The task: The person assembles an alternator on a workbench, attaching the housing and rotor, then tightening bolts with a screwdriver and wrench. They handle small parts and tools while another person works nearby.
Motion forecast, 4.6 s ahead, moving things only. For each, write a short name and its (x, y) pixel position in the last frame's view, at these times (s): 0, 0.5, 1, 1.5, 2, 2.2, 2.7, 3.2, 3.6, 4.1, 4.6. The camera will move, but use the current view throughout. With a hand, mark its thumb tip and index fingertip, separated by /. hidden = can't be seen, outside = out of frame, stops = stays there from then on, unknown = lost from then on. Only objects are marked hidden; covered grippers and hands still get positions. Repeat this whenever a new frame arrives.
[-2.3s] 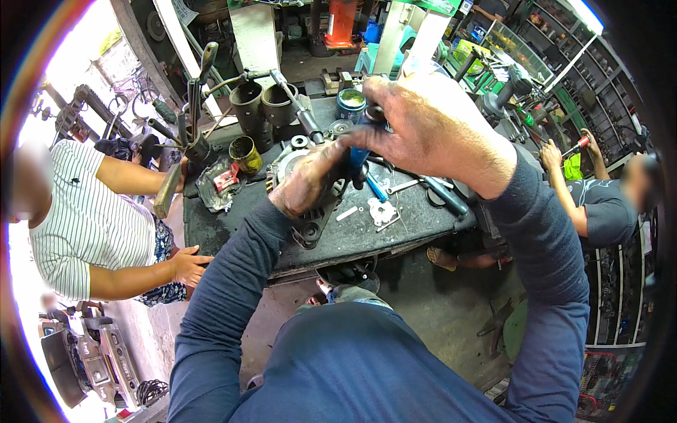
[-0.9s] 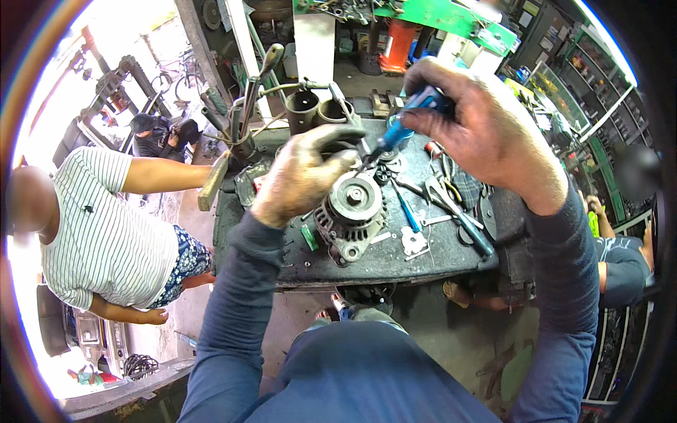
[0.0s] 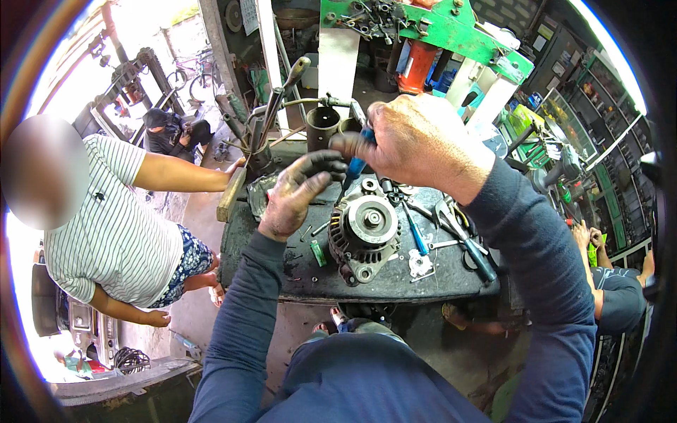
large blue-handled screwdriver: (357, 166) (356, 171) (354, 158) (356, 173) (356, 169) (361, 155) (385, 190) (376, 209) (368, 224) (364, 214) (369, 216)
left hand: (329, 176)/(338, 163) (341, 155)/(358, 149) (352, 157)/(359, 148) (336, 150)/(360, 148) (341, 150)/(363, 153) (355, 171)/(361, 154) (371, 197)/(383, 186) (360, 216)/(374, 187) (357, 218)/(373, 203) (355, 201)/(381, 200) (364, 211)/(377, 202)
right hand: (362, 144)/(369, 119) (350, 148)/(363, 118) (343, 142)/(354, 110) (361, 148)/(370, 117) (366, 161)/(365, 126) (361, 153)/(364, 119) (389, 178)/(392, 148) (386, 202)/(383, 168) (380, 211)/(400, 173) (368, 210)/(386, 172) (369, 205)/(384, 175)

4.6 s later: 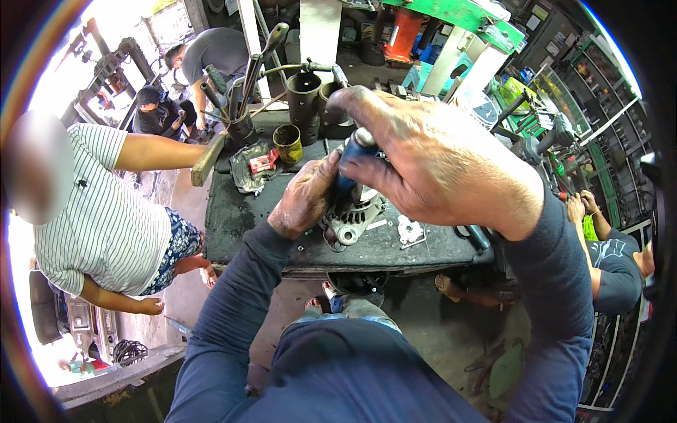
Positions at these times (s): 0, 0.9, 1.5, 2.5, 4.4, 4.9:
large blue-handled screwdriver: (349, 172) (381, 163) (449, 168) (411, 164) (437, 174) (472, 123)
left hand: (344, 169)/(359, 161) (300, 192)/(305, 172) (322, 174)/(305, 158) outside (367, 155)/(364, 146) (365, 184)/(361, 143)
right hand: (345, 156)/(361, 125) (379, 163)/(422, 149) (459, 143)/(457, 141) (402, 162)/(405, 164) (436, 180)/(437, 181) (493, 97)/(466, 95)

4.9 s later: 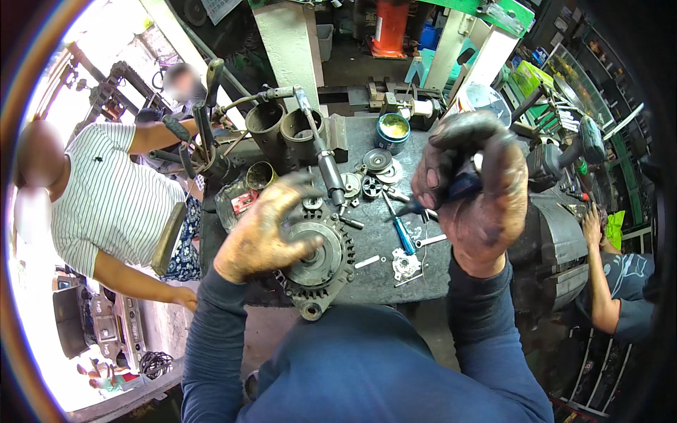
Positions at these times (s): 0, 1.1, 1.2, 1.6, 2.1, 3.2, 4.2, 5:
large blue-handled screwdriver: (436, 197) (333, 179) (319, 174) (326, 185) (338, 191) (346, 183) hidden hidden
left hand: (324, 246)/(322, 192) (333, 237)/(325, 185) (319, 208)/(320, 173) (317, 178)/(347, 161) (327, 177)/(359, 165) (324, 179)/(342, 158) (291, 195)/(292, 177) (255, 271)/(251, 257)
right hand: (478, 146)/(431, 141) (347, 184)/(314, 133) (334, 184)/(307, 128) (312, 204)/(299, 139) (335, 207)/(317, 130) (321, 191)/(313, 135) (290, 172)/(282, 124) (305, 198)/(301, 149)

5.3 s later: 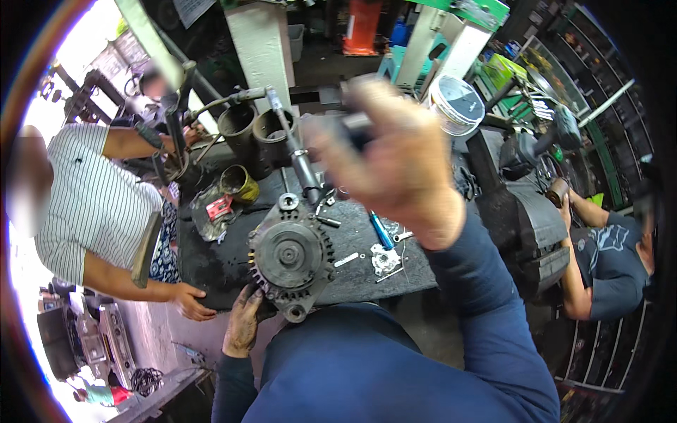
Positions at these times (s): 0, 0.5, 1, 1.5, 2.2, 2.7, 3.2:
large blue-handled screwdriver: (352, 130) (382, 196) (395, 226) (395, 226) (395, 226) (395, 226) hidden
grey metal alternator: (291, 258) (289, 259) (289, 260) (265, 254) (272, 239) (283, 258) (283, 258)
left hand: (257, 292)/(260, 281) (298, 318)/(272, 275) (309, 307)/(278, 263) (266, 302)/(230, 257) (268, 275)/(273, 266) (265, 309)/(248, 302) (247, 314)/(220, 293)
right hand: (319, 133)/(354, 120) (375, 199)/(381, 193) (286, 204)/(295, 197) (329, 193)/(324, 187) (326, 229)/(316, 222) (341, 212)/(338, 193) (333, 194)/(318, 182)

